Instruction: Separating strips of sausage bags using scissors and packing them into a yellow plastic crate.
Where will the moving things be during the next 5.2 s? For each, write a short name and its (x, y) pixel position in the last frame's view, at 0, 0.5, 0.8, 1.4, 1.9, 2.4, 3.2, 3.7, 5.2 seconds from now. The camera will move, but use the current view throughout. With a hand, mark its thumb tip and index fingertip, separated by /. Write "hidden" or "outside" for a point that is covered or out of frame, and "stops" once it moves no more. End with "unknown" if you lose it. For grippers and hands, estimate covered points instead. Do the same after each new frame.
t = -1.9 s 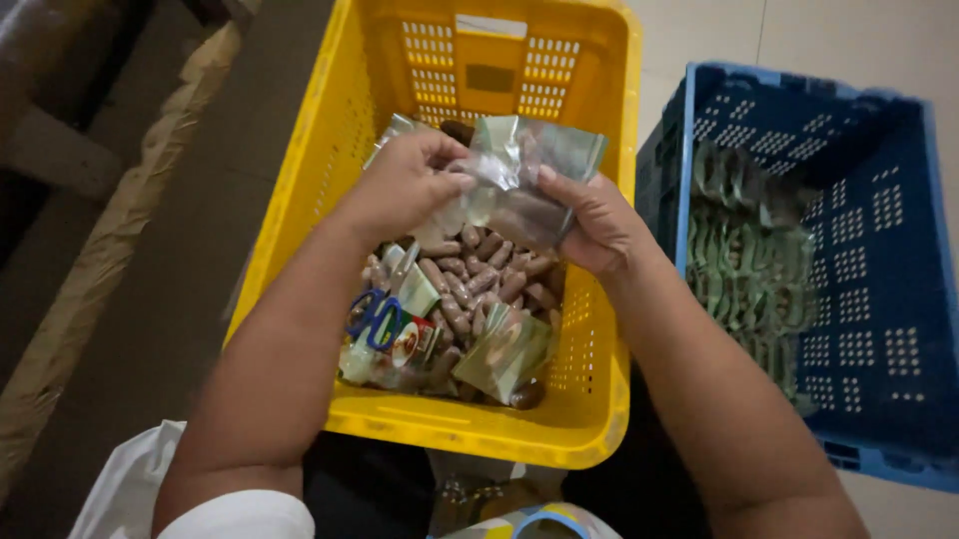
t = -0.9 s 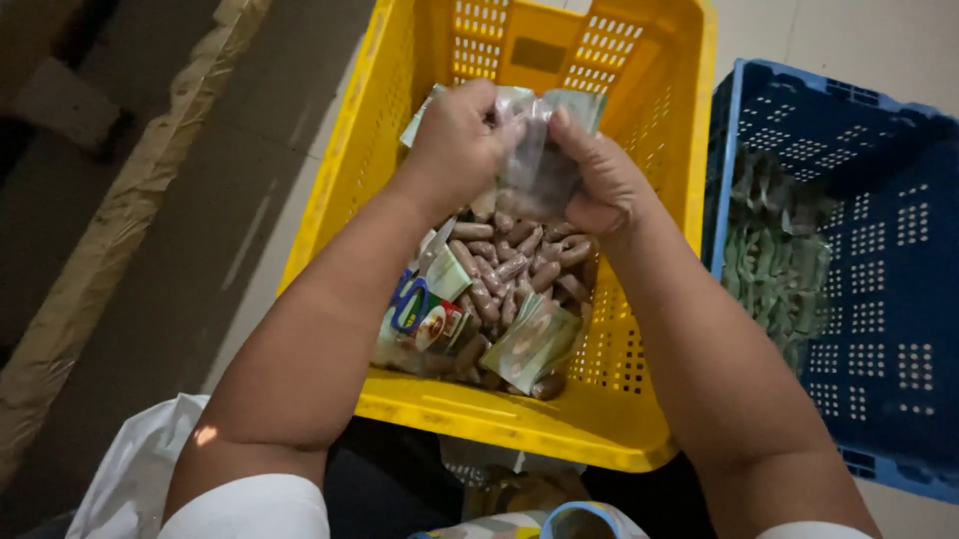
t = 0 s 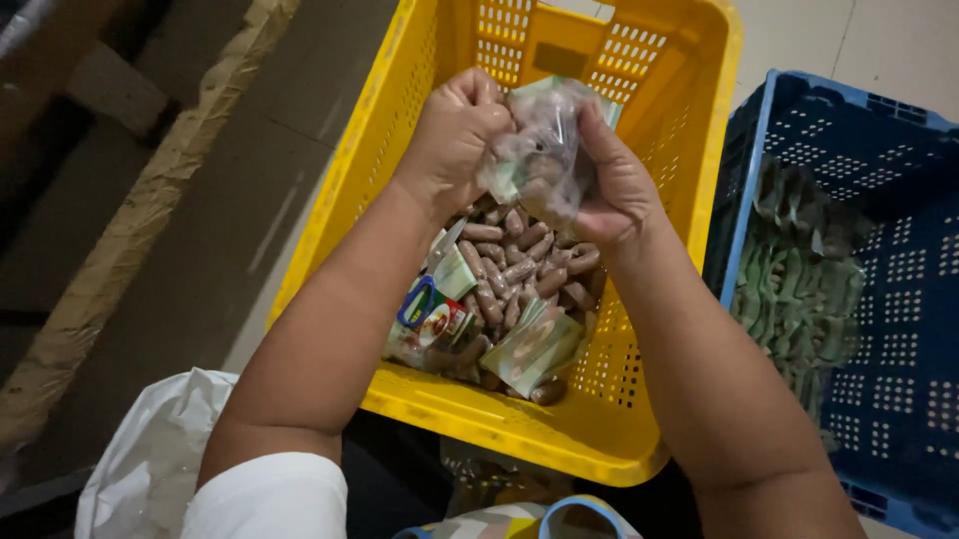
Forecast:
clear and green plastic pouch: (551, 150) (544, 163) (563, 140) (550, 124) (529, 153) (544, 156) (530, 199) (577, 194) (521, 190)
small brown sausage: hidden hidden hidden hidden (524, 116) (529, 135) hidden hidden hidden
left hand: (517, 123)/(483, 113) (520, 89)/(523, 71) (475, 122)/(477, 129) (475, 153)/(456, 155) (513, 140)/(509, 124) (506, 130)/(505, 130) (150, 441)/(134, 438) (578, 200)/(532, 204) (515, 181)/(523, 177)
right hand: (585, 109)/(548, 112) (556, 125)/(547, 128) (592, 101)/(562, 110) (614, 84)/(577, 100) (563, 110)/(535, 117) (561, 130)/(535, 130) (565, 177)/(535, 165) (589, 164)/(562, 170) (664, 151)/(659, 138)

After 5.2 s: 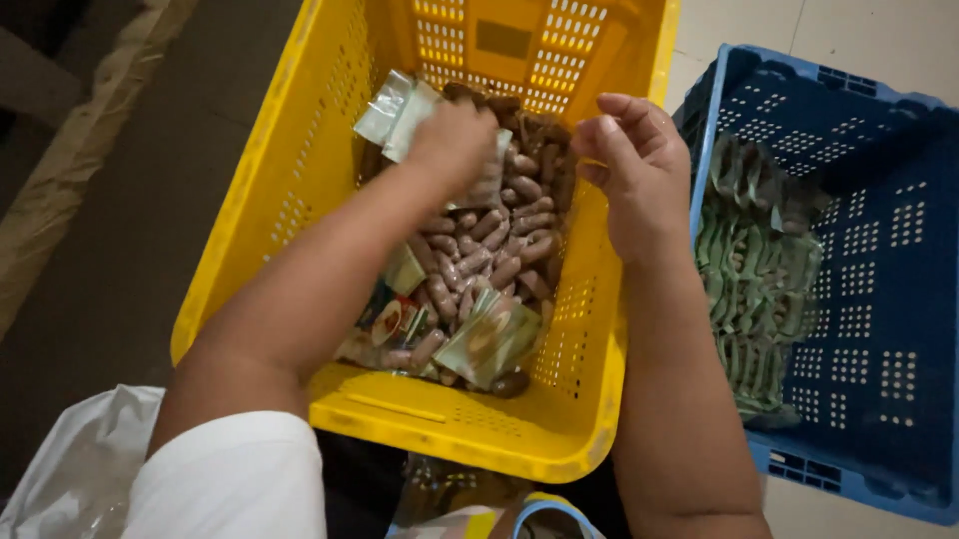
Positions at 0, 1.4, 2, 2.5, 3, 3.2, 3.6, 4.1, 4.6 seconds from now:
clear and green plastic pouch: hidden (504, 146) (531, 187) (574, 133) (554, 179) (549, 187) (528, 147) (515, 177) (489, 154)
small brown sausage: hidden hidden hidden hidden hidden hidden hidden (499, 145) (479, 153)
left hand: (468, 163)/(476, 158) (451, 133)/(470, 135) (448, 189)/(460, 188) (537, 130)/(533, 152) (508, 177)/(489, 197) (437, 231)/(436, 225) (424, 208)/(420, 214) (481, 165)/(483, 141) (478, 143)/(469, 138)
right hand: (606, 122)/(602, 108) (624, 107)/(547, 150) (540, 181)/(550, 150) (567, 147)/(576, 134) (594, 147)/(582, 110) (579, 150)/(552, 127) (549, 105)/(538, 98) (526, 113)/(511, 99) (546, 83)/(548, 59)

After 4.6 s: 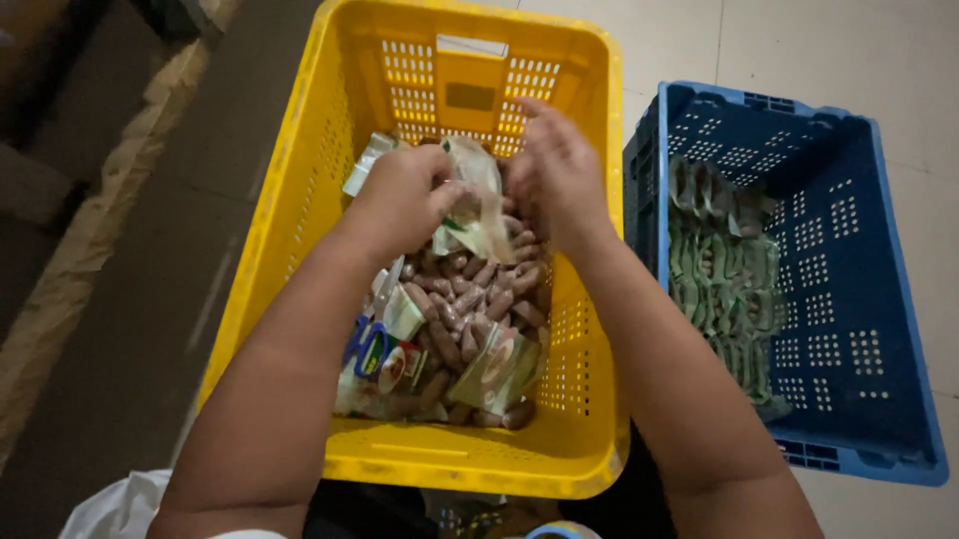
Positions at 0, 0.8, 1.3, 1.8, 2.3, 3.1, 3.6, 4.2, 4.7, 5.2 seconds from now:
clear and green plastic pouch: (474, 202) (534, 201) (548, 170) (550, 170) (540, 184) (530, 209) (544, 199) (556, 188) (544, 178) (547, 175)
small brown sausage: (465, 202) (527, 211) (551, 193) (549, 200) (532, 215) (522, 243) (540, 241) (577, 209) (546, 217) (542, 217)
small brown sausage: hidden hidden hidden (430, 170) (463, 160) (514, 209) (529, 211) (544, 200) (556, 191) (552, 191)
left hand: (463, 193)/(454, 190) (477, 182)/(456, 198) (425, 293)/(430, 283) (443, 206)/(448, 168) (460, 164)/(465, 138) (505, 218)/(502, 207) (539, 219)/(510, 215) (498, 200)/(492, 174) (459, 312)/(463, 316) (438, 278)/(432, 271)
right hand: (519, 138)/(517, 117) (540, 194)/(523, 180) (578, 180)/(560, 148) (608, 156)/(559, 150) (583, 168)/(543, 161) (548, 191)/(528, 177) (563, 191)/(532, 171) (587, 165)/(551, 157) (617, 153)/(550, 156) (603, 153)/(554, 152)

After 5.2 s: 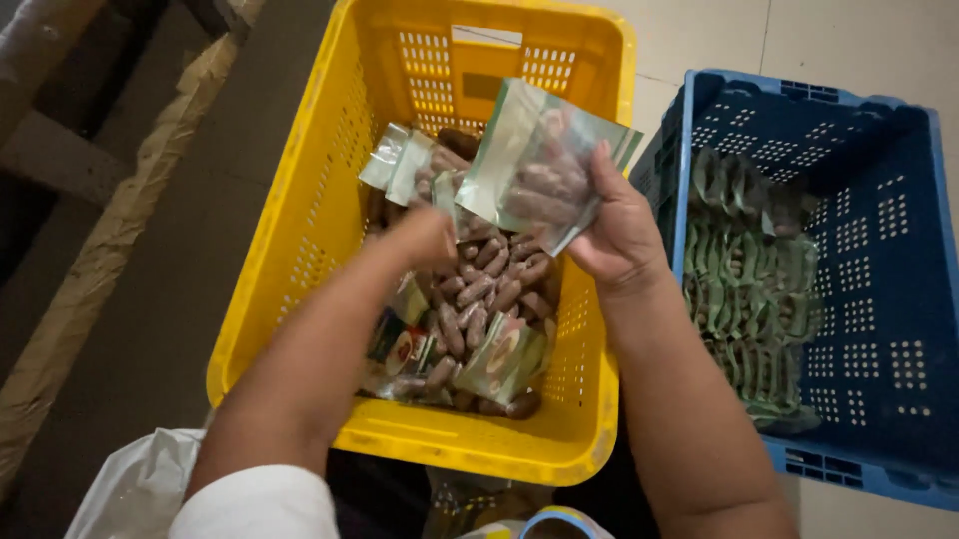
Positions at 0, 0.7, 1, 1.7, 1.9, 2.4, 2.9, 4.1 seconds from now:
clear and green plastic pouch: (545, 165) (534, 187) (526, 188) (538, 196) (543, 198) (558, 171) (549, 172) (544, 198)
small brown sausage: (539, 207) (524, 224) (524, 226) (525, 233) (538, 240) (557, 212) (552, 220) hidden
small brown sausage: (550, 181) (529, 201) hidden hidden hidden (560, 183) (561, 193) hidden
left hand: (448, 266)/(443, 260) (511, 180)/(500, 171) (526, 191)/(510, 176) (497, 181)/(490, 178) (497, 169)/(497, 188) (488, 199)/(489, 205) (476, 301)/(470, 297) (502, 184)/(501, 194)
right hand: (601, 143)/(553, 143) (550, 183)/(539, 150) (542, 182)/(537, 156) (559, 175)/(532, 170) (551, 180)/(532, 171) (605, 157)/(559, 140) (636, 137)/(558, 126) (553, 180)/(535, 168)

